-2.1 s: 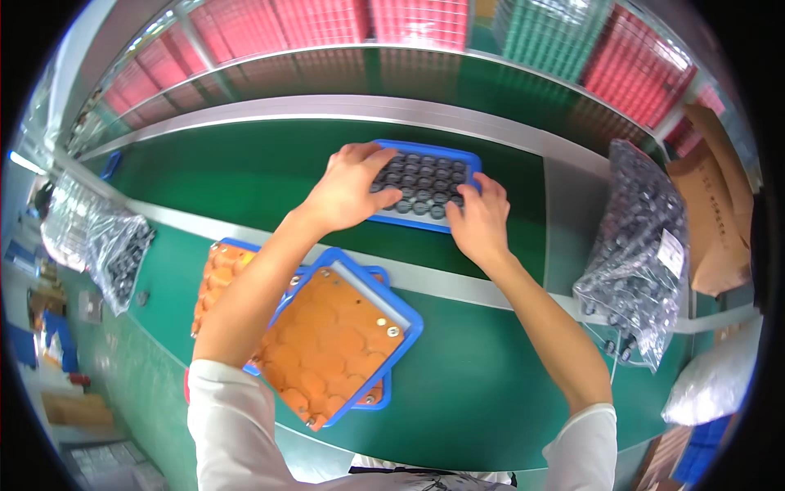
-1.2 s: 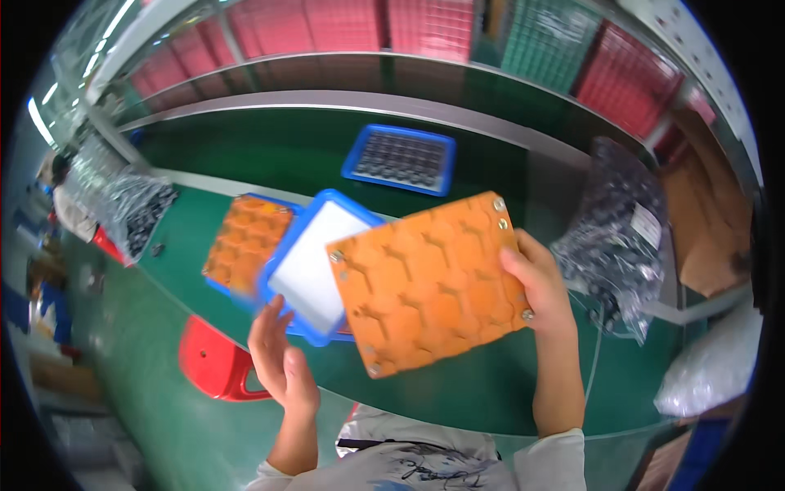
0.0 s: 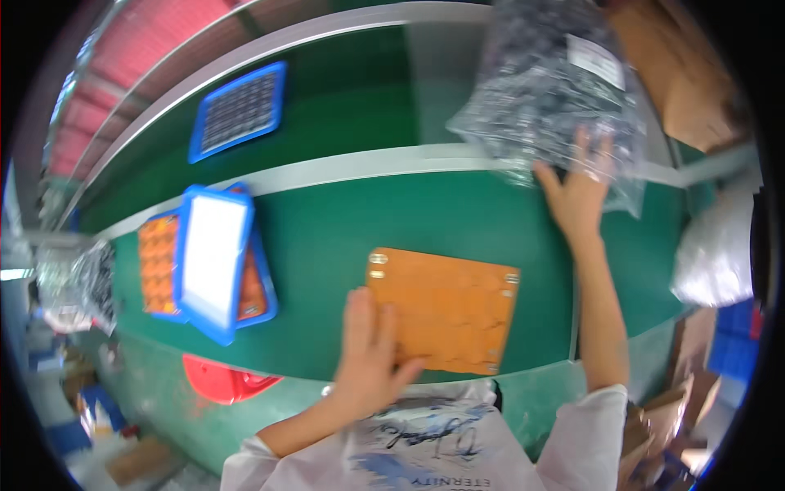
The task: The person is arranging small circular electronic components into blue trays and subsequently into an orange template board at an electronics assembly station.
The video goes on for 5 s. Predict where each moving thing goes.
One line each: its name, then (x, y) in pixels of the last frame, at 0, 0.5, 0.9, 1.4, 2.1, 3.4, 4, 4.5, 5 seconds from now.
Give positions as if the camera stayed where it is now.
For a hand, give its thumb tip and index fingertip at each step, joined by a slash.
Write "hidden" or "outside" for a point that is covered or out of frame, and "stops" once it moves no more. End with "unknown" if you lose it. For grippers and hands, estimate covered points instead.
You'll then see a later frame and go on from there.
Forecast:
small round gray component: hidden hidden (526, 224) hidden hidden (442, 276) (444, 277) hidden hidden
small round gray component: hidden hidden (493, 219) (434, 279) (408, 319) (408, 319) (408, 319) (408, 319) hidden
small round gray component: hidden hidden hidden hidden (463, 228) (463, 228) (463, 228) (477, 277) (494, 285)
left hand: (417, 361)/(394, 304) (500, 220)/(505, 182) (471, 228)/(486, 212) (411, 304)/(425, 278) (398, 292)/(411, 274) (404, 291)/(419, 270) (416, 270)/(437, 244) (467, 281)/(479, 261) (462, 286)/(483, 272)
right hand: (541, 164)/(581, 131) (534, 203)/(545, 180) (515, 218)/(520, 198) (458, 273)/(438, 242) (451, 300)/(442, 277) (452, 289)/(450, 264) (450, 295)/(447, 265) (530, 227)/(541, 202) (480, 306)/(510, 278)

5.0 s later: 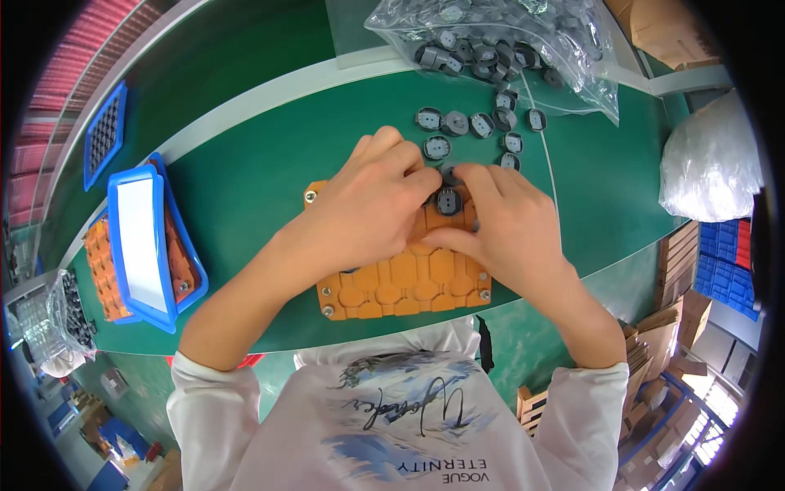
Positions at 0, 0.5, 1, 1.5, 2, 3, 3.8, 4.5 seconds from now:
small round gray component: (449, 200) (448, 198) (418, 194) stops
small round gray component: (449, 176) (458, 170) (458, 170) (458, 170) (458, 170) (461, 170) (465, 194) (462, 191)
small round gray component: hidden (484, 232) (448, 253) (423, 247) stops
left hand: (410, 209)/(433, 187) (430, 211)/(433, 187) (376, 265)/(394, 238) (379, 272)/(392, 241) (349, 275)/(354, 239) (340, 268)/(355, 246) (336, 275)/(355, 251) (345, 271)/(356, 244)
right hand: (438, 230)/(468, 189) (467, 259)/(473, 218) (459, 260)/(442, 237) (427, 263)/(425, 232) (440, 260)/(430, 236) (464, 190)/(457, 153) (472, 210)/(460, 177) (472, 207)/(466, 177)

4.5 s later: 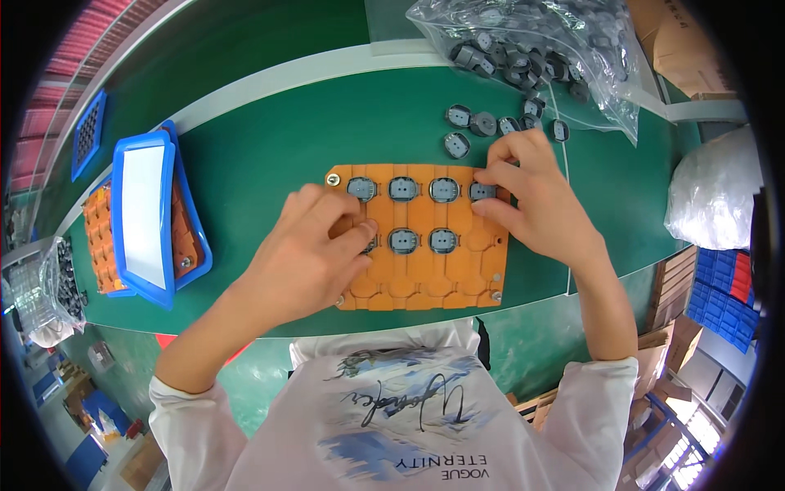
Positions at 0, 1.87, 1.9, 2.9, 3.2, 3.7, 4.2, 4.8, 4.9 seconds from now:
small round gray component: (456, 145) (476, 243) stops
small round gray component: (459, 117) (446, 113) (440, 114) (367, 285) (372, 286) hidden hidden hidden (361, 285)
small round gray component: (530, 171) (530, 171) (530, 171) (538, 187) (534, 205) (535, 229) (398, 286) stops
small round gray component: (533, 151) (533, 151) (533, 151) (533, 151) (533, 151) (533, 151) (533, 151) (541, 196) (489, 264)
left hand: (358, 261)/(374, 234) (448, 126)/(455, 107) (442, 128)/(451, 108) (357, 294)/(374, 271) (356, 308)/(367, 280) (355, 305)/(372, 288) (366, 311)/(378, 285) (389, 307)/(406, 286) (372, 306)/(385, 287)
right hand: (490, 208)/(487, 179) (475, 265)/(477, 235) (475, 265)/(477, 237) (526, 202)/(544, 178) (532, 216)/(554, 200) (529, 251)/(536, 219) (407, 304)/(403, 284) (527, 223)/(539, 198) (491, 274)/(497, 246)

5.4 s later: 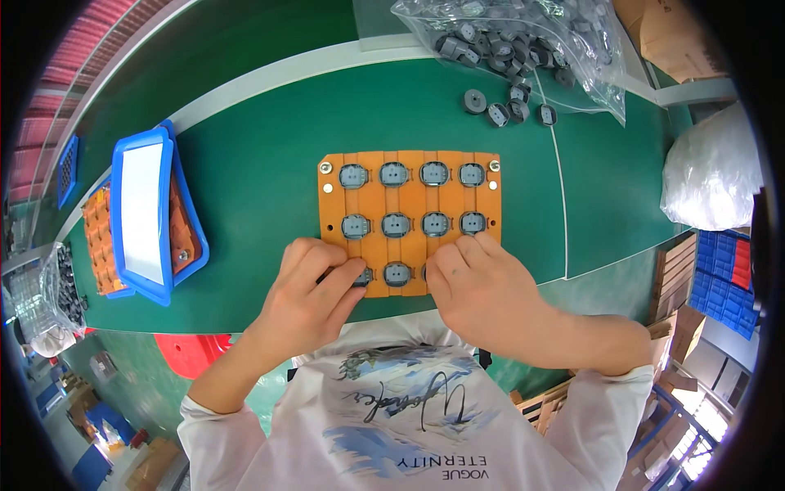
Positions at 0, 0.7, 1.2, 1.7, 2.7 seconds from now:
small round gray component: (475, 101) (489, 102) (475, 273) (470, 270) (469, 266)
left hand: (355, 291)/(362, 266) (356, 294)/(357, 268) (350, 291)/(348, 257) stops
right hand: (454, 296)/(443, 271) (485, 127)/(487, 103) (472, 289)/(483, 263) (471, 290)/(474, 261) (476, 288)/(472, 258)

